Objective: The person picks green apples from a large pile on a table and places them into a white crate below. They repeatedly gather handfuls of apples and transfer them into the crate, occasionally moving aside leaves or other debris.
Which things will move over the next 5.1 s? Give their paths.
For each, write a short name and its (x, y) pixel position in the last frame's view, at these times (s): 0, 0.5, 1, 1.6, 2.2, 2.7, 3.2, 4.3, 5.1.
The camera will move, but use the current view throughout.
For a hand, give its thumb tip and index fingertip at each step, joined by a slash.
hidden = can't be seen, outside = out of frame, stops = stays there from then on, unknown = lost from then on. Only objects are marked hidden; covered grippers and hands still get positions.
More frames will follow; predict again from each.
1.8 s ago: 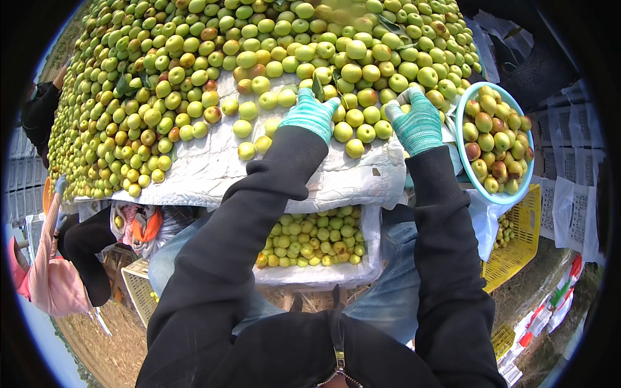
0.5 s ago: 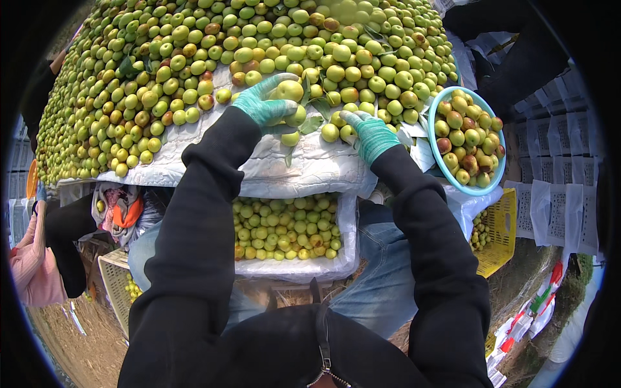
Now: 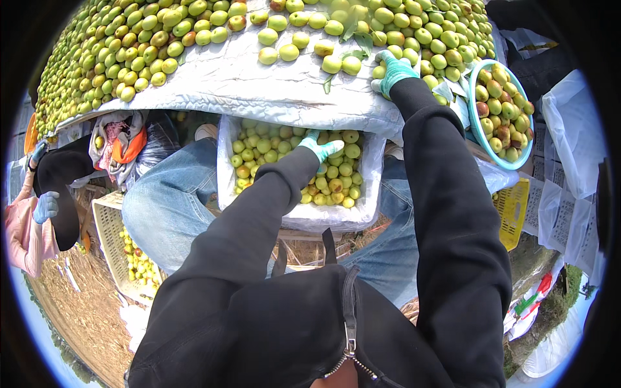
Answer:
handful of green apples: (380, 71) (356, 169) hidden hidden hidden hidden hidden hidden hidden
yellow apple with red blush: hidden hidden hidden (356, 170) (349, 100) (341, 50) hidden hidden hidden
handful of yellow-green apples: hidden hidden hidden hidden hidden (366, 82) (381, 76) (372, 78) (368, 53)
left hand: (339, 144)/(321, 132) (232, 120)/(236, 107) (239, 101)/(242, 90) (263, 107)/(267, 96) (299, 61)/(309, 44) (354, 57)/(350, 36) (327, 38)/(327, 27) (296, 8)/outside outside
right hand: (374, 84)/(380, 58) (353, 187)/(348, 154) (334, 196)/(336, 175) (335, 191)/(342, 161) (355, 81)/(359, 67) (370, 49)/(347, 62) (395, 51)/(381, 63) (385, 52)/(368, 64) (348, 40)/(342, 43)

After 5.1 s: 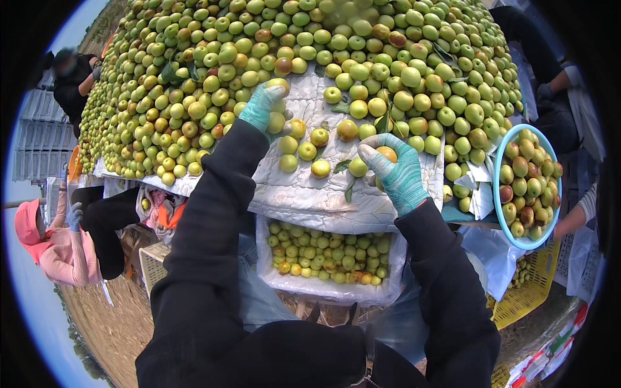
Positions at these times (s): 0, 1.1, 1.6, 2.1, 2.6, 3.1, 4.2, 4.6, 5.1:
handful of yellow-green apples: hidden hidden hidden (363, 202) (369, 199) (379, 186) (341, 257) hidden hidden
red and green apple: hidden hidden (328, 151) (312, 136) stops
left hand: (283, 86)/(286, 88) (311, 130)/(311, 118) (332, 155)/(325, 134) (247, 97)/(249, 75) (303, 92)/(294, 80) (312, 77)/(302, 51) (288, 247)/(283, 233) (286, 266)/(288, 261) (251, 225)/(250, 219)
right hand: (364, 146)/(359, 146) (344, 221)/(343, 210) (369, 171)/(344, 174) (369, 191)/(355, 174) (373, 176)/(357, 170) (415, 157)/(374, 141) (331, 256)/(335, 246) (322, 232)/(313, 218) (302, 233)/(302, 215)

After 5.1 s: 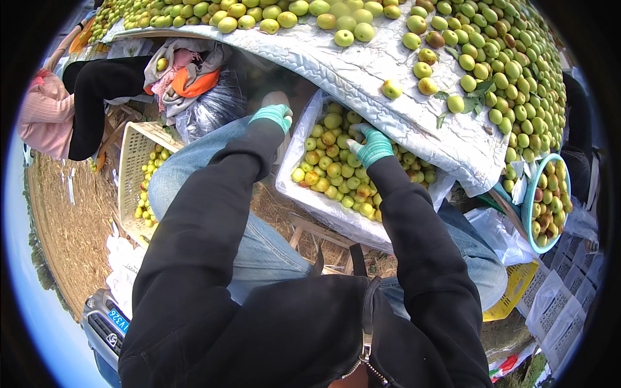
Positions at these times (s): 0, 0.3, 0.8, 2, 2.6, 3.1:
red and yellow apple: hidden (384, 172) (400, 194) hidden hidden hidden
green apple: (455, 104) (455, 104) (455, 104) (455, 104) (461, 114) (465, 122)
yellow-green apple: (392, 89) (392, 89) (392, 89) hidden (411, 88) (406, 106)
green apple with brown patch: (422, 70) (422, 70) (422, 70) (422, 70) (422, 70) (431, 61)
left hand: (289, 120)/(289, 113) (299, 112)/(300, 106) (315, 124)/(320, 116) (406, 83)/(414, 68) (420, 102)/(421, 85) (435, 79)/(430, 55)
right hand: (347, 147)/(352, 130) (370, 182)/(379, 159) (388, 203)/(400, 184) (528, 218)/(534, 212) (446, 107)/(446, 101) (468, 94)/(455, 87)

